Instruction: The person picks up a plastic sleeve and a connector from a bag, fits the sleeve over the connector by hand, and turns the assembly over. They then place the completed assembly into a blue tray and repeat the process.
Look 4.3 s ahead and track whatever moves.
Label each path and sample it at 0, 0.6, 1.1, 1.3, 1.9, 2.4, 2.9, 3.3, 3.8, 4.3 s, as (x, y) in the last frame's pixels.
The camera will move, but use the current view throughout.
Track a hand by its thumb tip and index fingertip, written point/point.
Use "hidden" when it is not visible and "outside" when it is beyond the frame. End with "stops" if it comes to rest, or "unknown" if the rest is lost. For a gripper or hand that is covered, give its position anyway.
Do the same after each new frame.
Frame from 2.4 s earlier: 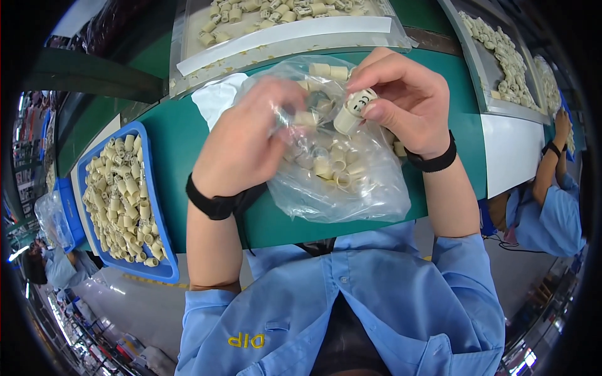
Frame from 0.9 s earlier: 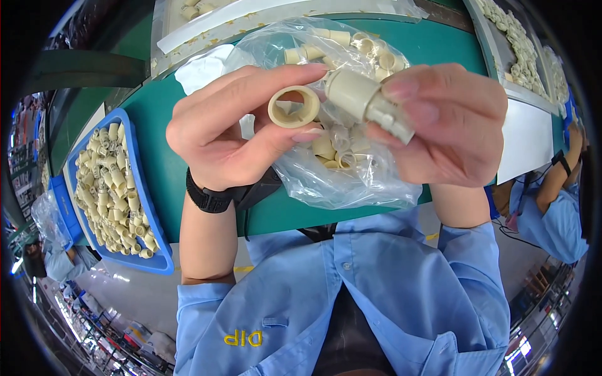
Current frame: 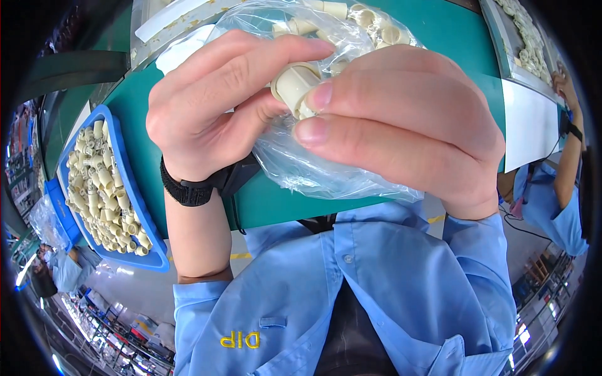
cream plastic connector: (301, 94) (312, 107) (312, 117) (320, 113) (337, 117) (85, 190) hidden hidden hidden hidden
cream plastic sleeve: (290, 77) (291, 80) (304, 90) (309, 89) (314, 96) (95, 216) hidden hidden hidden hidden
left hand: (292, 95)/(297, 38) (307, 103)/(304, 54) (322, 101)/(327, 59) (326, 102)/(331, 58) (326, 105)/(335, 64) (109, 222)/(93, 184) (59, 192)/(56, 187) (260, 114)/(263, 102) (281, 99)/(298, 69) (76, 83)/(78, 66)
right hand: (336, 137)/(326, 127) (315, 143)/(312, 107) (319, 160)/(310, 85) (324, 158)/(310, 88) (353, 155)/(303, 87) unknown

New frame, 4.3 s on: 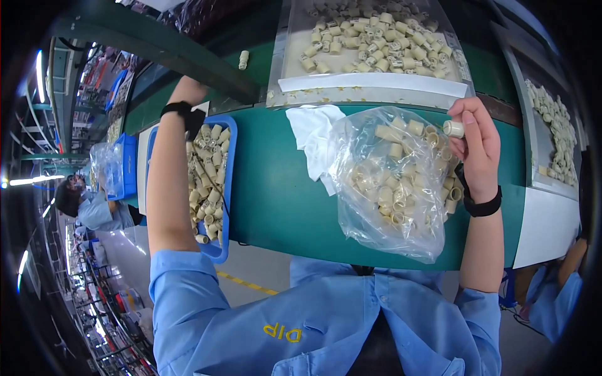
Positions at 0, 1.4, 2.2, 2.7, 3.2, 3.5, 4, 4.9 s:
cream plastic connector: (454, 129) (454, 129) (453, 134) (424, 224) (412, 187) (393, 189) (393, 192) (387, 197)
left hand: (207, 77)/(213, 65) (198, 171)/(200, 161) (389, 153)/(398, 140) (387, 194)/(400, 168) (389, 187)/(400, 167) (384, 182)/(401, 168) (376, 176)/(397, 162) (378, 183)/(397, 167)
right hand: (466, 112)/(453, 113) (460, 113)/(454, 110) (445, 130)/(445, 124) (413, 234)/(417, 204) (410, 196)/(423, 178) (405, 199)/(401, 193) (395, 200)/(403, 187) (392, 222)/(401, 164)

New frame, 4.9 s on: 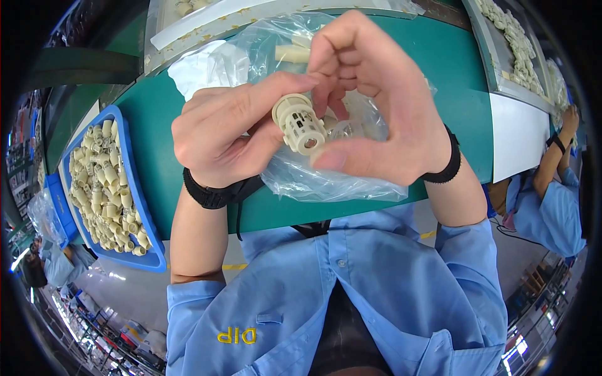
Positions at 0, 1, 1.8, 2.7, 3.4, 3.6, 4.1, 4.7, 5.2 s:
cream plastic connector: (304, 128) (112, 201) hidden hidden hidden hidden hidden hidden hidden
cream plastic sleeve: (290, 109) (122, 213) hidden hidden hidden hidden hidden hidden hidden
cream plastic connector: hidden hidden hidden (415, 22) (421, 15) (423, 13) (423, 12) (421, 10) (420, 9)
left hand: (285, 114)/(304, 79) (135, 217)/(122, 206) (91, 210)/(90, 203) (113, 161)/(103, 148) (89, 205)/(81, 199) (89, 209)/(81, 203) (97, 213)/(84, 205) (117, 223)/(101, 211) (146, 240)/(127, 224)
right hand: (318, 164)/(306, 70) (501, 26)/(495, 21) (492, 38)/(491, 27) (427, 20)/(413, 7) (433, 13)/(421, 3) (434, 12)/(421, 2) stops

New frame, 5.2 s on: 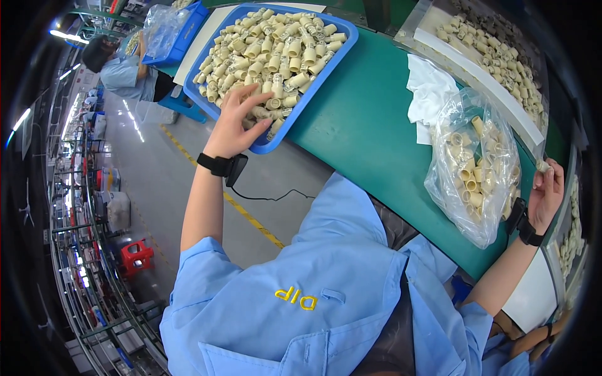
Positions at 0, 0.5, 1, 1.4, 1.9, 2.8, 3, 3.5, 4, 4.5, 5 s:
cream plastic connector: (544, 166) (543, 167) (542, 166) (542, 169) (535, 171) hidden hidden hidden (518, 163) (515, 155) (496, 162)
cream plastic sleeve: hidden hidden hidden hidden hidden hidden hidden hidden hidden (493, 152) (481, 148)
clear plastic bag of sleeves: (472, 166) (472, 166) (472, 166) (472, 166) (472, 166) (486, 173) (516, 150) (489, 157) (488, 158) (496, 162) (496, 162)
left hand: (267, 120)/(269, 94) (243, 109)/(242, 91) (252, 121)/(247, 108) (247, 117)/(242, 105) (406, 137)/(440, 140) (457, 146)/(468, 150) (482, 120)/(492, 127) (481, 169)/(465, 153) (484, 149)/(488, 139) (487, 158)/(499, 145) (478, 157)/(491, 145)
right hand: (550, 171)/(548, 160) (549, 173)/(547, 160) (548, 172)/(546, 159) (547, 173)/(546, 160) (546, 169)/(543, 156) (527, 202)/(528, 199) (570, 198)/(570, 191) (511, 190)/(509, 182) (523, 146)/(518, 145) (515, 163)/(522, 155) (495, 175)/(507, 164)

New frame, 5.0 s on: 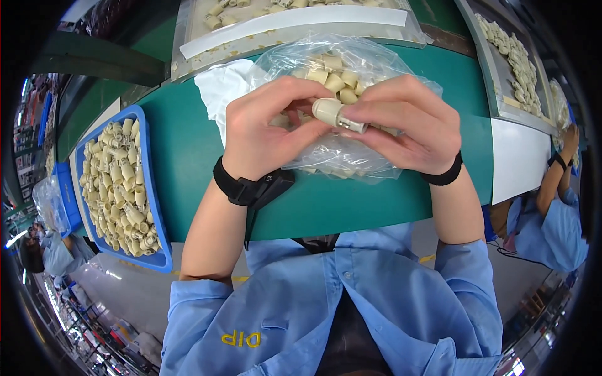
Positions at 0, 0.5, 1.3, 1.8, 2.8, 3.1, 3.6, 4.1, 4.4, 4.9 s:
cream plastic connector: (340, 116) (354, 118) (336, 116) (334, 118) (333, 119) (338, 122) (341, 144) (343, 135) (343, 136) (342, 131)
cream plastic sleeve: (318, 108) (320, 106) (327, 107) (324, 111) (323, 111) (325, 110) (334, 121) (336, 118) (339, 121) (335, 115)
left hand: (325, 117)/(326, 94) (323, 117)/(345, 87) (312, 113)/(340, 87) (318, 119)/(339, 95) (318, 114)/(336, 94) (319, 117)/(341, 95) (309, 116)/(350, 95) (319, 118)/(354, 97) (331, 122)/(349, 98) (337, 122)/(341, 91)
right hand: (357, 126)/(355, 108) (362, 134)/(368, 118) (360, 133)/(348, 120) (360, 134)/(343, 120) (358, 135)/(340, 124) (355, 138)/(344, 119) (347, 176)/(344, 111) (341, 166)/(327, 117) (339, 164)/(328, 118) (337, 155)/(319, 110)

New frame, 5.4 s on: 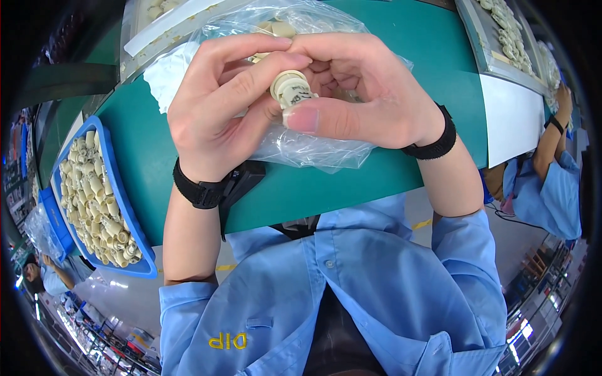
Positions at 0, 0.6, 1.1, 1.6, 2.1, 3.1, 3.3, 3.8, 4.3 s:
cream plastic connector: (295, 97) (333, 115) (167, 146) hidden hidden hidden hidden hidden hidden
cream plastic sleeve: (287, 83) (292, 111) (147, 173) hidden hidden hidden hidden hidden hidden
cream plastic connector: hidden hidden hidden hidden outside (337, 69) (320, 87) (332, 85) (276, 94)
cream plastic sleeve: hidden hidden hidden hidden hidden (252, 77) (265, 91) (253, 85) (261, 87)
left hand: (284, 87)/(297, 55) (299, 117)/(307, 80) (158, 164)/(134, 134) (66, 213)/(57, 214) (210, 148)/(205, 143) (272, 88)/(263, 66) (281, 106)/(261, 59) (268, 97)/(272, 57) (265, 100)/(280, 56)
right hand: (296, 132)/(268, 78) (360, 136)/(275, 72) outside (494, 33)/(496, 27) outside (353, 81)/(348, 49) (336, 93)/(324, 66) (339, 100)/(328, 73) (315, 111)/(287, 98)

